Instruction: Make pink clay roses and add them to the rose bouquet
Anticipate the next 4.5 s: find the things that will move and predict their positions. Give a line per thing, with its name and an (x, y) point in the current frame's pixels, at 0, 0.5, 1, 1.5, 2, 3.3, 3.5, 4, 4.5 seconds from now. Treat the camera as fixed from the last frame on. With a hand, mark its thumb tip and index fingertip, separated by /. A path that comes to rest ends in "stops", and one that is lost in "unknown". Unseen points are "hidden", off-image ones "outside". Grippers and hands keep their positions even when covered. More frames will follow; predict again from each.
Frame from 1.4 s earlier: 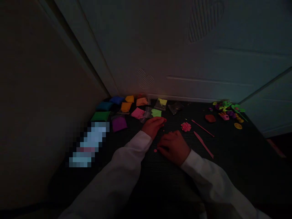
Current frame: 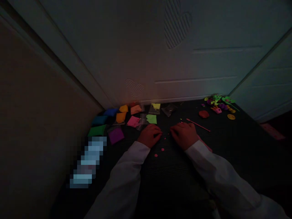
left hand: (162, 135)/(165, 134) (161, 130)/(162, 126) (161, 130)/(162, 128) (161, 130)/(162, 126) (163, 131)/(162, 130) (160, 129)/(159, 122) (160, 127)/(159, 123) (161, 131)/(160, 121) (161, 131)/(161, 121)
right hand: (172, 130)/(171, 130) (166, 139)/(166, 136) (169, 132)/(167, 130) (171, 128)/(172, 128) (170, 130)/(169, 130) (163, 137)/(162, 134) (164, 137)/(162, 131) (166, 135)/(164, 128) (166, 134)/(164, 127)

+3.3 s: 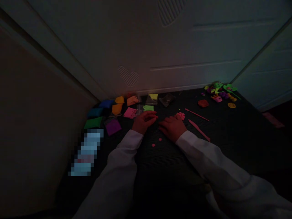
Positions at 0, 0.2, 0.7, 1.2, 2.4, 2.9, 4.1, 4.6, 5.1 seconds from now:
small pink clay petal: (154, 118) (154, 118) (155, 118) (156, 118) (156, 118) (155, 118) (161, 122) (163, 124) (165, 131)
left hand: (157, 119)/(156, 113) (156, 118)/(156, 114) (158, 121)/(157, 112) (158, 122)/(158, 112) (158, 121)/(157, 112) (155, 116)/(157, 112) (160, 123)/(158, 109) (152, 114)/(154, 109) (151, 113)/(154, 110)
right hand: (160, 128)/(159, 124) (161, 128)/(160, 122) (163, 126)/(161, 119) (163, 124)/(161, 118) (163, 124)/(161, 118) (163, 125)/(161, 118) (162, 124)/(159, 120) (165, 127)/(162, 124) (168, 133)/(164, 129)

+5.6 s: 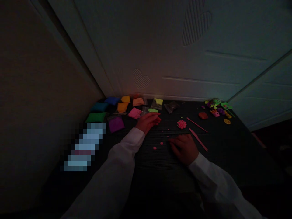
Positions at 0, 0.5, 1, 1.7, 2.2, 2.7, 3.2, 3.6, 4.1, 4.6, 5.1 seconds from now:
right hand: (172, 145)/(168, 140) (164, 144)/(162, 141) (163, 144)/(161, 141) (158, 143)/(157, 142) (174, 143)/(169, 136) (173, 143)/(169, 136) (173, 142)/(169, 135) (173, 144)/(168, 136) stops

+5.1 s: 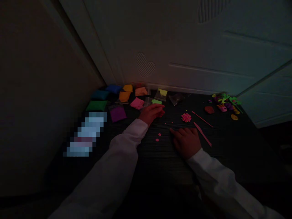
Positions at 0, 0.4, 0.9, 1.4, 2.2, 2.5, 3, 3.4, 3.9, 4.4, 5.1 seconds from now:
small pink clay petal: hidden hidden (174, 130) (176, 130) (169, 111) (167, 114) (165, 112) (165, 112) (163, 111) (168, 113) (169, 114)
left hand: (163, 109)/(164, 107) (163, 108)/(165, 107) (163, 109)/(164, 107) (163, 109)/(165, 107) (163, 109)/(165, 107) (165, 111)/(166, 109) (164, 111)/(164, 107) (164, 112)/(162, 107) (163, 111)/(162, 106) (166, 114)/(165, 108) (169, 116)/(167, 109)
right hand: (175, 138)/(170, 130) (175, 137)/(170, 130) (176, 132)/(176, 128) (177, 131)/(177, 130) (173, 113)/(171, 112) (171, 115)/(170, 113) (170, 118)/(167, 112) (168, 119)/(165, 112) (167, 119)/(164, 111) (171, 115)/(169, 112) (170, 116)/(169, 116)

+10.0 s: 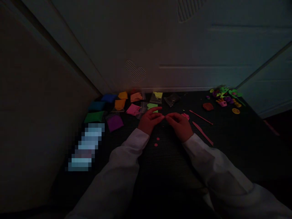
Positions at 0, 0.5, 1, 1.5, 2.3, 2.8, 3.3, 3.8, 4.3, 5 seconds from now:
small pink clay petal: (165, 116) (165, 116) (164, 117) (165, 117) (166, 116) (165, 115) (166, 117) (169, 136) (166, 137) (167, 134)
left hand: (163, 118)/(161, 108) (163, 118)/(162, 109) (163, 118)/(161, 109) (163, 119)/(162, 109) (162, 116)/(161, 109) (164, 118)/(163, 116) (164, 119)/(163, 117) (157, 131)/(159, 130) (158, 140)/(159, 138) (156, 140)/(158, 138)
right hand: (167, 117)/(166, 118) (166, 118)/(165, 119) (166, 119)/(165, 119) (165, 119)/(165, 120) (167, 117)/(166, 119) (167, 116)/(165, 117) (167, 117)/(167, 118) (171, 136)/(172, 137) (168, 139)/(169, 139) (174, 140)/(171, 135)

